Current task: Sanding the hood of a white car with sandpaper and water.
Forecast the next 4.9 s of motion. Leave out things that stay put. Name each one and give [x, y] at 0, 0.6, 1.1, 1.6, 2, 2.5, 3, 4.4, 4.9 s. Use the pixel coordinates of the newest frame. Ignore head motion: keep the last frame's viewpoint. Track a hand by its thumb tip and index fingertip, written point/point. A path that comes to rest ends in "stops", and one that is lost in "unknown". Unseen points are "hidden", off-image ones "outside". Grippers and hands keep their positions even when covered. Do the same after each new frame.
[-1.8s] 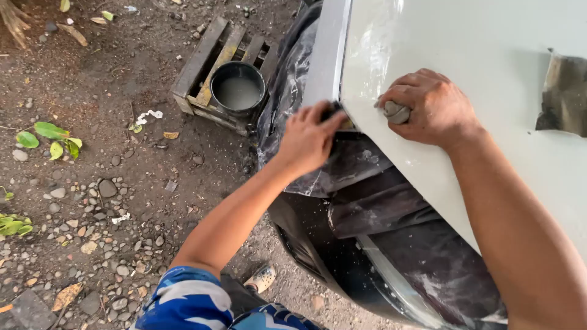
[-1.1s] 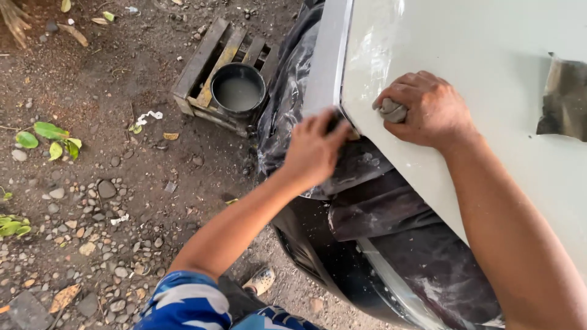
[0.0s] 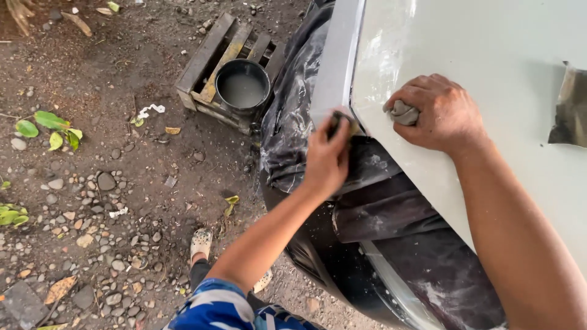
black and yellow sanding block: [340, 124] [341, 128] [307, 118] [310, 119] [320, 124] [313, 118] [319, 103] [325, 91] [331, 100]
left hand: [343, 147]/[348, 122] [347, 146]/[347, 124] [312, 126]/[310, 113] [311, 129]/[304, 111] [326, 141]/[323, 120] [315, 129]/[311, 110] [324, 117]/[319, 96] [318, 107]/[330, 87] [316, 121]/[333, 98]

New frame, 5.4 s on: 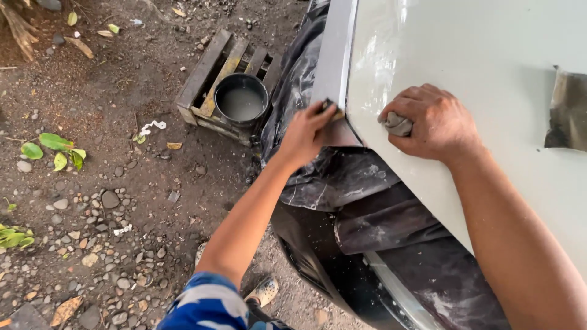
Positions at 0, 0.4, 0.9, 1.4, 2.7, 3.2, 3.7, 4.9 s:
black and yellow sanding block: [331, 109] [327, 115] [331, 112] [314, 118] [337, 127] [330, 126] [324, 110] [336, 125]
left hand: [319, 129]/[336, 106] [321, 133]/[333, 110] [329, 129]/[335, 109] [315, 128]/[310, 111] [338, 151]/[341, 124] [328, 150]/[337, 123] [320, 134]/[333, 109] [330, 148]/[345, 125]

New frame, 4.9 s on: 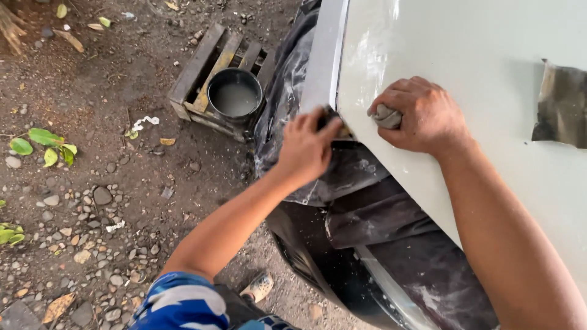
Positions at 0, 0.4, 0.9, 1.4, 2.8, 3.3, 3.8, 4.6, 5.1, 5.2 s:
black and yellow sanding block: [331, 121] [323, 116] [321, 91] [332, 121] [269, 160] [439, 106] outside [528, 145] hidden hidden
crumpled gray rag: [387, 116] [388, 114] [385, 114] [378, 124] outside outside outside hidden hidden hidden
dark gray sandpaper sheet: [561, 105] [561, 105] [561, 105] [561, 105] [561, 105] outside [495, 177] [344, 254] [308, 199] [299, 192]
left hand: [326, 145]/[340, 121] [318, 139]/[329, 115] [318, 112]/[331, 95] [330, 145]/[338, 119] [262, 169]/[266, 156] [429, 118]/[445, 85] [557, 162]/[566, 126] [296, 186]/[318, 163] [296, 193]/[303, 199] [293, 181]/[301, 185]
right hand: [384, 125]/[376, 110] [384, 124]/[378, 109] [384, 126]/[376, 111] [384, 130]/[377, 113] outside [572, 152]/outside unknown

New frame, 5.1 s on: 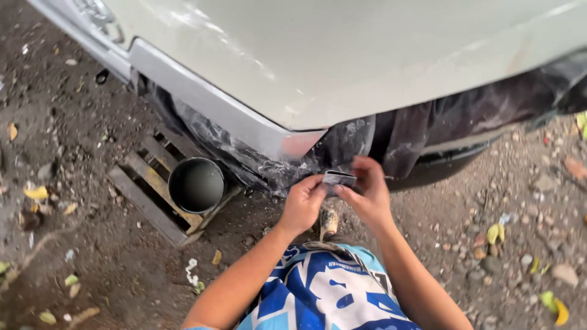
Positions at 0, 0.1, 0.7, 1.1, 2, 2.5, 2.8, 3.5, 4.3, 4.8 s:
dark gray sandpaper sheet: [338, 181] [328, 185] [319, 157] [301, 161] [295, 154] [297, 148] [298, 146] [300, 146] [307, 156] [297, 164]
left hand: [327, 187]/[333, 181] [316, 187]/[321, 180] [280, 164]/[282, 155] [272, 155]/[275, 149] [264, 185]/[277, 173] [280, 169]/[286, 153] [280, 165]/[286, 150] [285, 166]/[292, 149] [295, 171]/[303, 151] [292, 170]/[299, 152]
right hand: [339, 186]/[350, 167] [327, 188]/[335, 174] [309, 162]/[320, 148] [298, 167]/[308, 150] [293, 158]/[308, 143] [294, 157]/[310, 139] [295, 160]/[314, 138] [297, 153]/[311, 135] [305, 158]/[317, 143] [300, 165]/[312, 149]

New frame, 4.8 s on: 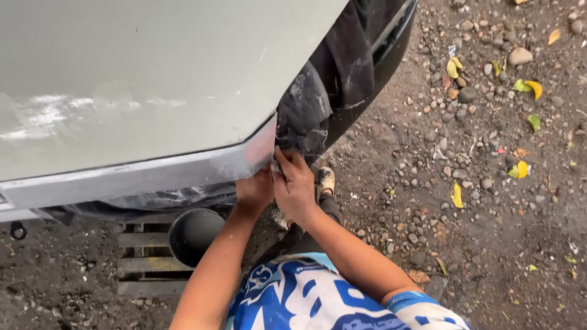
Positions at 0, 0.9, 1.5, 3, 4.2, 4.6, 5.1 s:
dark gray sandpaper sheet: [275, 161] [291, 179] [274, 175] [259, 166] [256, 187] [265, 187] [272, 185]
left hand: [273, 165]/[266, 146] [262, 179]/[273, 151] [250, 233]/[252, 218] [240, 232]/[237, 223] [266, 203]/[260, 188] [268, 194]/[268, 190] [276, 192]/[275, 189]
right hand: [279, 160]/[277, 138] [290, 179]/[288, 167] [268, 168]/[268, 166] [256, 151]/[254, 149] [263, 187]/[256, 179] [273, 128]/[267, 118] [274, 121]/[274, 113]

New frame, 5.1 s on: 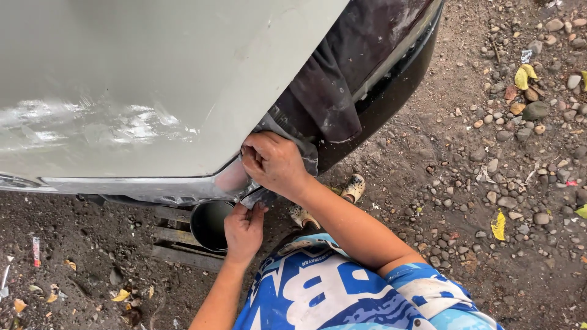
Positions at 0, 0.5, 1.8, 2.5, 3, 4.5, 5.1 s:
dark gray sandpaper sheet: [258, 197] [261, 197] [269, 197] [283, 195] [293, 192] [349, 174] [308, 161]
left hand: [260, 204]/[261, 201] [261, 206]/[263, 204] [271, 203]/[271, 204] [293, 195]/[292, 195] [295, 198]/[296, 195] [223, 135]/[221, 144] [243, 156]/[235, 166]
right hand: [245, 149]/[244, 142] [248, 147]/[239, 139] [248, 157]/[247, 150] [273, 159]/[260, 148] [279, 146]/[267, 143] [347, 168]/[344, 165] [308, 157]/[302, 149]

